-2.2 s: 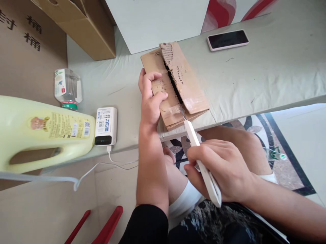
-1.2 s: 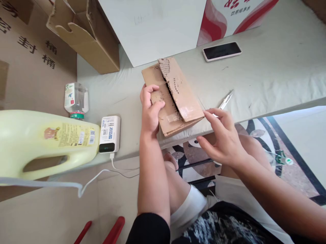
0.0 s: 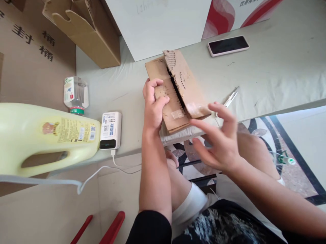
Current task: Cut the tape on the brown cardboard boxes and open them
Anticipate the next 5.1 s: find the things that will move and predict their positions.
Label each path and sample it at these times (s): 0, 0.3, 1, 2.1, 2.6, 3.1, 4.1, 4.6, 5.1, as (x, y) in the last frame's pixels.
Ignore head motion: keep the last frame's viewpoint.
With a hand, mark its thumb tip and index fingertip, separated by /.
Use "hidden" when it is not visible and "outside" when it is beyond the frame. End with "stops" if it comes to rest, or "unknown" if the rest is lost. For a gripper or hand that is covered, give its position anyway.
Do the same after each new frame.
brown cardboard box with torn flap: (177, 91) (179, 93) (182, 91) (193, 91) (205, 101) (198, 106) hidden hidden outside
left hand: (166, 92)/(160, 86) (165, 94)/(160, 84) (138, 85)/(156, 84) (162, 95)/(167, 103) (161, 95)/(163, 91) unknown
right hand: (195, 135)/(193, 120) (203, 132)/(204, 118) unknown

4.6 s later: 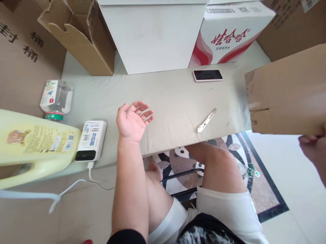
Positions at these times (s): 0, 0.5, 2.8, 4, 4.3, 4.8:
brown cardboard box: (83, 37) (83, 37) (185, 118) (164, 91) (170, 101) (147, 110)
left hand: (127, 102)/(141, 104) (119, 101)/(133, 102) (135, 102)/(152, 106) (137, 102)/(156, 110) (151, 112)/(163, 129) (129, 104)/(129, 92)

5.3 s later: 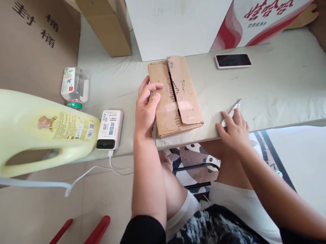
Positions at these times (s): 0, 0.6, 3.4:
white utility knife: (231, 113) (214, 125) (227, 113)
right hand: (217, 124)/(221, 113) (215, 137)/(208, 129) (198, 134)/(205, 105)

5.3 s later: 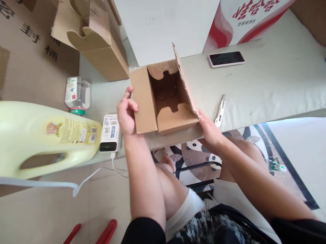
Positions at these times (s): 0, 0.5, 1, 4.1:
brown cardboard box: (166, 96) (169, 97) (173, 96) hidden
left hand: (122, 97)/(132, 114) (145, 109)/(130, 99) (153, 107)/(149, 106) (141, 92)/(150, 91)

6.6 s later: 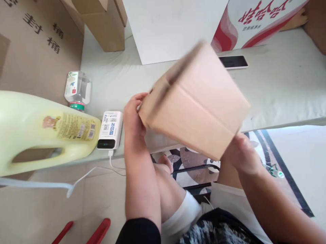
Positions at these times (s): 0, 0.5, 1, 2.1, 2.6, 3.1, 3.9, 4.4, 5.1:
taped brown cardboard box: (194, 102) (190, 96) (187, 99) (227, 96) (212, 98) (224, 96) (261, 92) (237, 96) (234, 96)
white utility knife: (228, 108) (228, 108) (228, 108) hidden (226, 113) (248, 102) outside outside outside
left hand: (142, 95)/(147, 99) (172, 111)/(171, 119) (166, 87)/(162, 81) (199, 96)/(192, 80) (198, 99)/(192, 84) (211, 100)/(196, 89) (251, 96)/(251, 82) (242, 87)/(252, 73) (245, 87)/(248, 76)

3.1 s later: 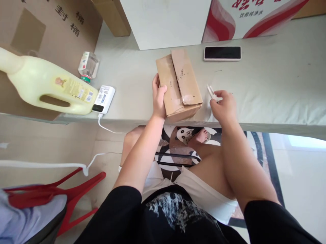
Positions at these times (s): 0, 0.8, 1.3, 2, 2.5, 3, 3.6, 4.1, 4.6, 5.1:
taped brown cardboard box: (179, 84) (196, 82) (193, 86) (191, 86) (191, 85) (197, 84) (197, 84) (182, 78) (181, 79) (191, 80)
white utility knife: (214, 96) (263, 95) (259, 96) (240, 112) (233, 113) (260, 94) (222, 96) stops
left hand: (164, 85)/(160, 75) (187, 84)/(185, 71) (196, 78)/(200, 65) (200, 78)/(200, 67) (198, 79)/(200, 68) (196, 71)/(185, 69) (186, 105)/(182, 83) (172, 102)/(171, 78) (173, 98)/(176, 80) (182, 102)/(187, 85)
right hand: (212, 102)/(211, 95) (253, 91)/(252, 90) (251, 91)/(249, 95) (224, 108)/(222, 110) (218, 111)/(216, 114) (258, 81)/(247, 80) (213, 106)/(212, 89) (199, 106)/(193, 93) (197, 104)/(190, 93) (191, 104)/(188, 96)

